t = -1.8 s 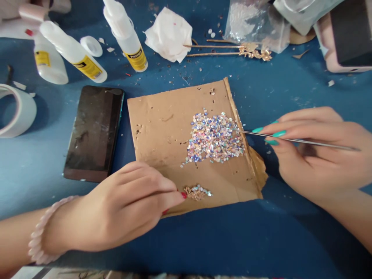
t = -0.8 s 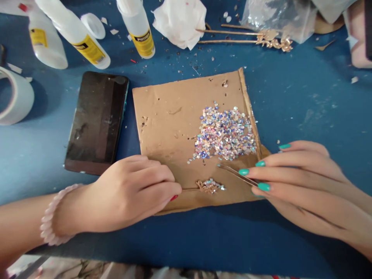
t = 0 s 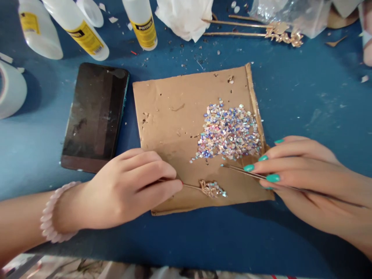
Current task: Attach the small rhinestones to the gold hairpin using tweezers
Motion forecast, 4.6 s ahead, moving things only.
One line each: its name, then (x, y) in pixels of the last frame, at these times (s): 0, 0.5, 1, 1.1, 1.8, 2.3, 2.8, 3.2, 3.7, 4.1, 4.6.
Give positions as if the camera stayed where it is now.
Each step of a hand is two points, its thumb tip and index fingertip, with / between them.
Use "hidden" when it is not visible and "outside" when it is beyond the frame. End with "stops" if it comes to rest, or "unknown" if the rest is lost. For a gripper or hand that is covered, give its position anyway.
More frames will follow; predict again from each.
metal tweezers: (262, 177) (260, 186) (261, 189) (261, 190) (266, 193) (266, 192) (280, 191) (328, 140) (323, 129) (324, 129) (332, 132)
small rhinestone: (222, 165) (215, 177) (209, 180) (209, 180) hidden hidden hidden hidden hidden hidden hidden
left hand: (168, 185)/(177, 187) (172, 184)/(186, 176) (172, 185)/(187, 181) stops
right hand: (270, 170)/(268, 178) (258, 180)/(259, 194) (253, 181)/(250, 195) (251, 182)/(249, 194) (252, 185)/(248, 195) (251, 183)/(246, 194) (253, 180)/(252, 193) (278, 136)/(300, 138) (283, 126)/(294, 129) (281, 126)/(295, 127) (282, 128)/(300, 126)

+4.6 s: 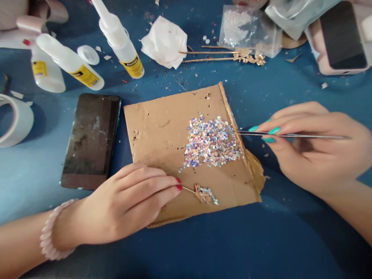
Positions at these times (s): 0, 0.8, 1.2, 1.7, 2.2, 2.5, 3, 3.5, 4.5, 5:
metal tweezers: (294, 136) (295, 149) (295, 155) (293, 154) (289, 160) (289, 160) (286, 160) (287, 170) (285, 166) (258, 181)
right hand: (258, 134)/(266, 132) (258, 145)/(263, 148) (257, 148)/(263, 155) (259, 147)/(265, 153) (255, 153)/(260, 159) (259, 152)/(265, 159) (255, 152)/(256, 158) (255, 158)/(256, 165) (255, 158)/(258, 166) (251, 180)/(254, 191)

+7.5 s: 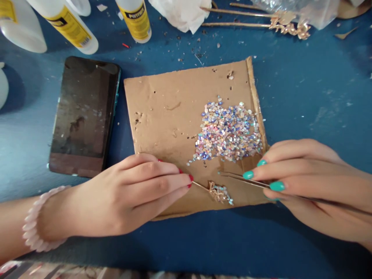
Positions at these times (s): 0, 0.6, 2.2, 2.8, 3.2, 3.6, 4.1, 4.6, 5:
metal tweezers: (273, 188) (272, 188) (267, 192) (265, 197) (265, 198) (265, 198) (266, 198) (299, 182) (313, 161)
right hand: (269, 193)/(266, 189) (269, 191)/(266, 189) (255, 189)/(255, 194) (260, 197)/(258, 205) (258, 195)/(262, 206) (258, 196)/(256, 202) (256, 198)/(256, 207) (266, 172)/(268, 181) (277, 153)/(287, 164)

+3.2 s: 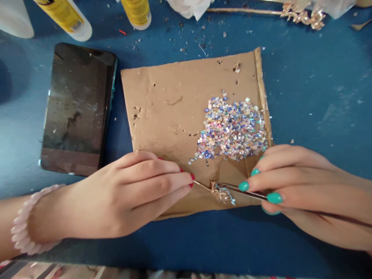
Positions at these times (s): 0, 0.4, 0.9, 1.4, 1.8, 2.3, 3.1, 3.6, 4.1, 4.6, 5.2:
metal tweezers: (270, 199) (270, 199) (271, 199) (308, 184) (324, 162) (310, 179) (296, 196) (310, 186) (305, 189) (297, 207) (296, 207)
small rhinestone: hidden hidden hidden hidden hidden hidden hidden hidden (225, 164) (216, 183) hidden
left hand: (168, 198)/(188, 191) (168, 197)/(189, 189) (167, 198)/(188, 191) (163, 192)/(189, 187) (166, 195)/(189, 186) (165, 194)/(189, 187) (164, 190)/(188, 186) (164, 191)/(188, 187) (166, 191)/(189, 187) (165, 195)/(187, 187) (167, 194)/(189, 188)
right hand: (263, 196)/(268, 208) (262, 197)/(261, 203) (260, 199)/(261, 209) (271, 172)/(275, 183) (284, 152)/(296, 165) (276, 171)/(284, 185) (271, 184)/(273, 197) (271, 172)/(280, 184) (270, 177)/(276, 187) (264, 191)/(267, 203) (264, 197)/(262, 202)

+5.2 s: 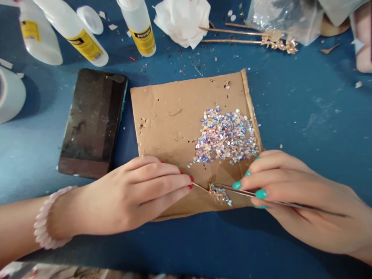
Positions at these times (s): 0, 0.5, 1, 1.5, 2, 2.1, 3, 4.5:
metal tweezers: (280, 203) (277, 203) (286, 200) (302, 160) (302, 144) (299, 147) (312, 170) (312, 161)
gold hairpin with rhinestones: (213, 193) (213, 193) (213, 193) (213, 193) (213, 192) (213, 192) (212, 192) (202, 185)
left hand: (169, 196)/(188, 191) (169, 195)/(188, 189) (169, 194)/(188, 189) (166, 195)/(188, 188) (166, 195)/(188, 188) (165, 194)/(188, 188) (164, 192)/(187, 187) (120, 121)/(119, 72)
right hand: (254, 196)/(253, 200) (253, 193)/(252, 202) (258, 188)/(259, 197) (265, 154)/(272, 161) (265, 142)/(276, 140) (263, 144)/(272, 143) (277, 156)/(279, 170) (269, 155)/(277, 156)

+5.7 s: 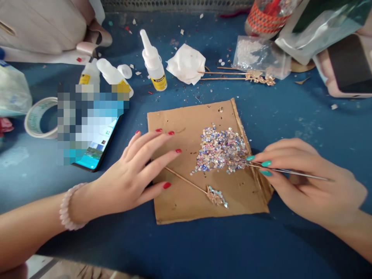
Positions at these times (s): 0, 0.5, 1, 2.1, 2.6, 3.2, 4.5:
metal tweezers: (285, 170) (284, 171) (282, 171) (280, 170) (280, 172) (265, 177) (287, 184)
left hand: (164, 177)/(177, 153) (168, 196)/(186, 171) (167, 194)/(185, 171) (168, 194)/(184, 175) (168, 191)/(186, 170) (166, 192)/(181, 177) (164, 190)/(181, 170)
right hand: (260, 167)/(260, 167) (262, 167)/(259, 168) (260, 167)/(259, 168) (258, 168)/(259, 170) (257, 169)/(256, 170) (253, 176)/(249, 179) (264, 179)/(262, 182)

